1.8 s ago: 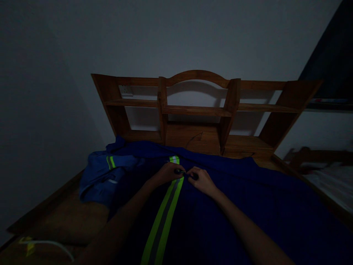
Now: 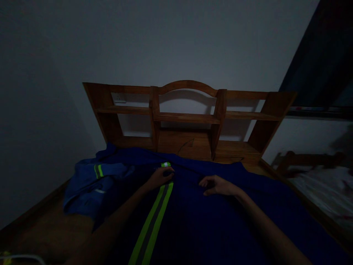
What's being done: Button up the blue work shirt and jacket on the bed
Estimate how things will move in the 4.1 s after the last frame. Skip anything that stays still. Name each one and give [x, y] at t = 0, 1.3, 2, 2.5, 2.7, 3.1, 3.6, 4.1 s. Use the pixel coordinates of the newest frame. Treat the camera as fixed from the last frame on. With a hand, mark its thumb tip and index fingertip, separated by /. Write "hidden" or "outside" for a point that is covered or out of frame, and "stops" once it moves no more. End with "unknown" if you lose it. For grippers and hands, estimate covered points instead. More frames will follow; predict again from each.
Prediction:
dark blue work coat with reflective stripe: [196, 206] [204, 202] [205, 203] [205, 204] [205, 204] [204, 203] [204, 208] [204, 213]
left hand: [173, 174]/[174, 172] [201, 185]/[202, 184] [200, 185]/[202, 182] [199, 185]/[202, 182] [200, 184]/[202, 183] [203, 186]/[202, 183] [202, 182]/[202, 183] [231, 194]/[232, 190]
right hand: [204, 193]/[200, 184] [207, 186]/[206, 186] [207, 180]/[205, 181] [206, 181]/[207, 182] [206, 180]/[207, 183] [207, 180]/[209, 184] [230, 194]/[225, 187] [242, 194]/[237, 189]

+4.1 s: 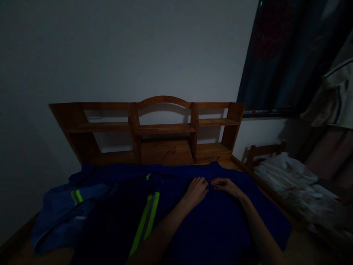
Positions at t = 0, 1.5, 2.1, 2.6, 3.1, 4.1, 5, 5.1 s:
dark blue work coat with reflective stripe: [188, 212] [183, 207] [183, 209] [183, 209] [182, 208] [182, 205] stops
left hand: [208, 190]/[208, 187] [207, 188]/[209, 189] [207, 189]/[209, 188] [208, 188]/[212, 183] [209, 190]/[211, 186] [208, 189]/[211, 189] [208, 184]/[208, 187] [207, 181]/[207, 183]
right hand: [215, 189]/[212, 185] [214, 186]/[212, 185] [214, 186]/[212, 184] [214, 185]/[215, 186] [214, 186]/[213, 185] [248, 187]/[244, 187] [240, 192]/[235, 185] [240, 193]/[233, 186]

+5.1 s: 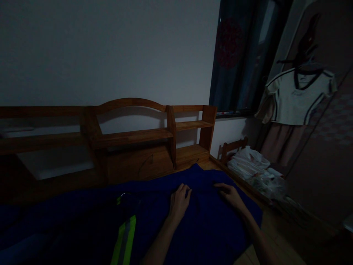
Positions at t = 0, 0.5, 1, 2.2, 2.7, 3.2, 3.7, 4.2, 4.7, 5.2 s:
dark blue work coat with reflective stripe: [165, 222] [169, 215] stops
left hand: [190, 190]/[191, 191] [213, 190]/[215, 191] [213, 191]/[215, 192] [213, 194]/[218, 190] [215, 197]/[220, 192] [216, 198]/[219, 192] [215, 196]/[217, 193] [214, 194]/[214, 193] [205, 183]/[206, 184] [214, 192]/[219, 182]
right hand: [222, 193]/[215, 187] [220, 189]/[217, 186] [219, 190]/[216, 188] [220, 189]/[218, 186] [223, 191]/[220, 180] [222, 186]/[219, 182] [225, 188]/[221, 181] [225, 188]/[221, 181] [228, 187]/[229, 187] [217, 188]/[219, 181]

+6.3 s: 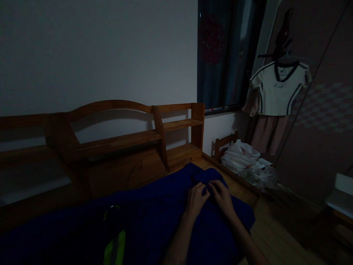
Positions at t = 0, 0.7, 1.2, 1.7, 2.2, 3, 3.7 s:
dark blue work coat with reflective stripe: [160, 223] [161, 223] [161, 223] [161, 223] [161, 224] [161, 224] [164, 234]
left hand: [206, 190]/[208, 190] [205, 187]/[206, 183] [199, 182]/[200, 180] [198, 182]/[199, 179] [204, 187]/[203, 182] [198, 181]/[198, 180] [161, 237]/[157, 210]

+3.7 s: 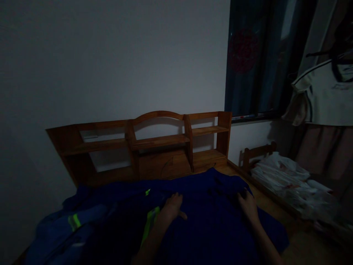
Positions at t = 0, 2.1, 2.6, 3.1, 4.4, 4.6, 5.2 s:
dark blue work coat with reflective stripe: [188, 219] [52, 213] [58, 226] [65, 229] [80, 213] stops
right hand: [237, 192]/[237, 190] [119, 210]/[113, 186] [47, 237]/[63, 202] [55, 247]/[60, 223] [163, 201]/[159, 202] [161, 205]/[160, 206] [159, 212]/[160, 205]

